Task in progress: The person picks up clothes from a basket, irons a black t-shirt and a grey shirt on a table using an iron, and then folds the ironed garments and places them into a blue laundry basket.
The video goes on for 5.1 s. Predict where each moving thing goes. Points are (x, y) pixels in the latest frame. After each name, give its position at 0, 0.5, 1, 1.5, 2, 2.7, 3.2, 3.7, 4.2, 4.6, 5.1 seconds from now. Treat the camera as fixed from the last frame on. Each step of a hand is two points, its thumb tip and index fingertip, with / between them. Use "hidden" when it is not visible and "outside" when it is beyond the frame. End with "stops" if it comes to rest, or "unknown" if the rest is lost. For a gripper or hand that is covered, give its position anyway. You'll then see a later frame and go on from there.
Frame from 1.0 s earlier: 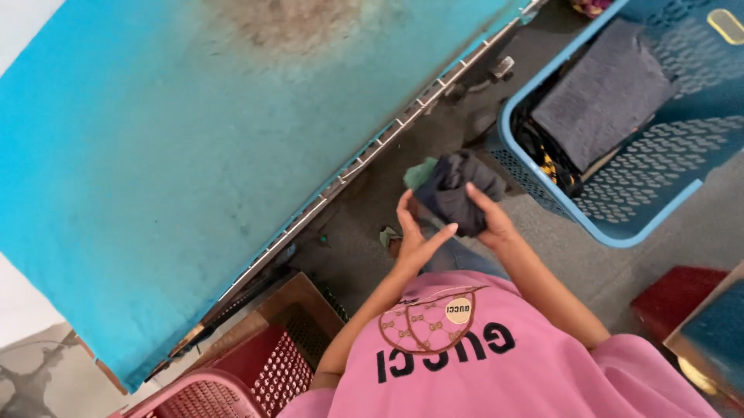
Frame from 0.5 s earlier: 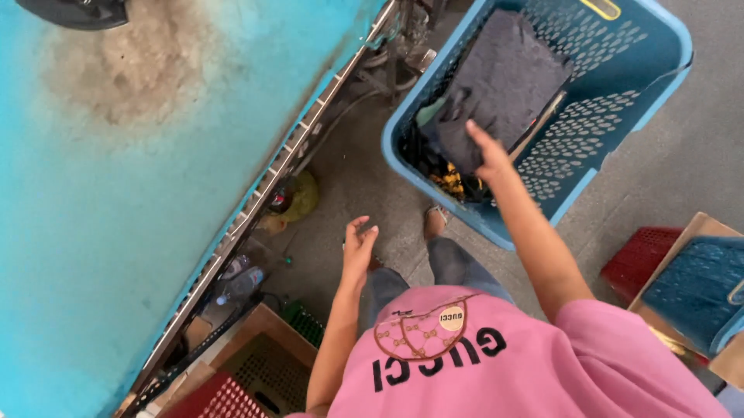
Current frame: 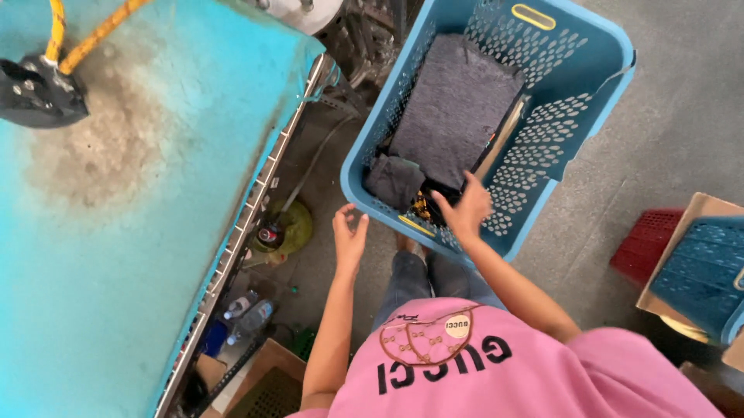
small folded dark grey garment: (394, 181) (394, 181) (394, 181) (437, 148) outside outside outside outside outside outside outside
blue laundry basket with folded clothes: (486, 130) (486, 130) (464, 135) (491, 116) outside outside outside outside outside outside outside
left hand: (365, 216)/(353, 206) (376, 192)/(333, 195) (429, 243)/(411, 250) unknown
right hand: (435, 193)/(467, 172) (506, 228)/(523, 226) (552, 38)/outside (588, 28)/(577, 14) outside outside outside outside outside outside outside

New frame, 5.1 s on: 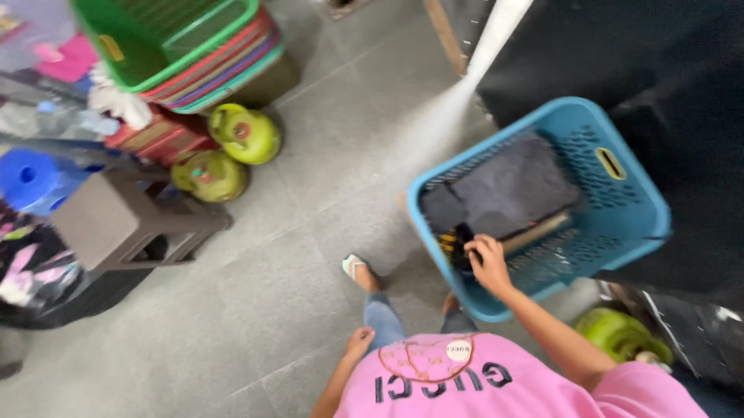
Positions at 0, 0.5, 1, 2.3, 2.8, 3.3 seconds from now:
left hand: (376, 325)/(374, 321) (241, 296)/(246, 296) (225, 248)/(232, 252) unknown
right hand: (474, 251)/(468, 244) (355, 248)/(356, 248) (273, 48)/(281, 52) outside outside outside

